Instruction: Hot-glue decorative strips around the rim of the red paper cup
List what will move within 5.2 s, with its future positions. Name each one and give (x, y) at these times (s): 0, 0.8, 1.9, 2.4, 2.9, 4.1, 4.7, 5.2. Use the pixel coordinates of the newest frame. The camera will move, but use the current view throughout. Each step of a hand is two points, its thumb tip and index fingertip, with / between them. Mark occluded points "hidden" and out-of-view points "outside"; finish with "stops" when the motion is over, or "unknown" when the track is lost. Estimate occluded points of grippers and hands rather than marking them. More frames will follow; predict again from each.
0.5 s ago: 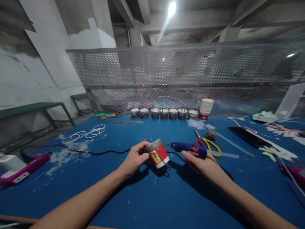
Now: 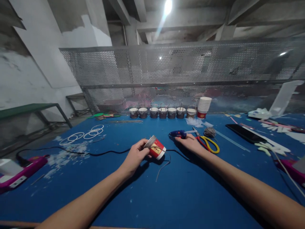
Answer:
red paper cup with twine-wrapped rim: (156, 148) (164, 155) (169, 160) (168, 160) (168, 161) (170, 163) (169, 155) (169, 159)
left hand: (149, 151)/(154, 147) (160, 159)/(164, 151) (165, 161)/(166, 160) (164, 161)/(164, 162) (161, 154)/(164, 162) (162, 160)/(165, 159) (165, 157)/(168, 158) (167, 164)/(167, 166)

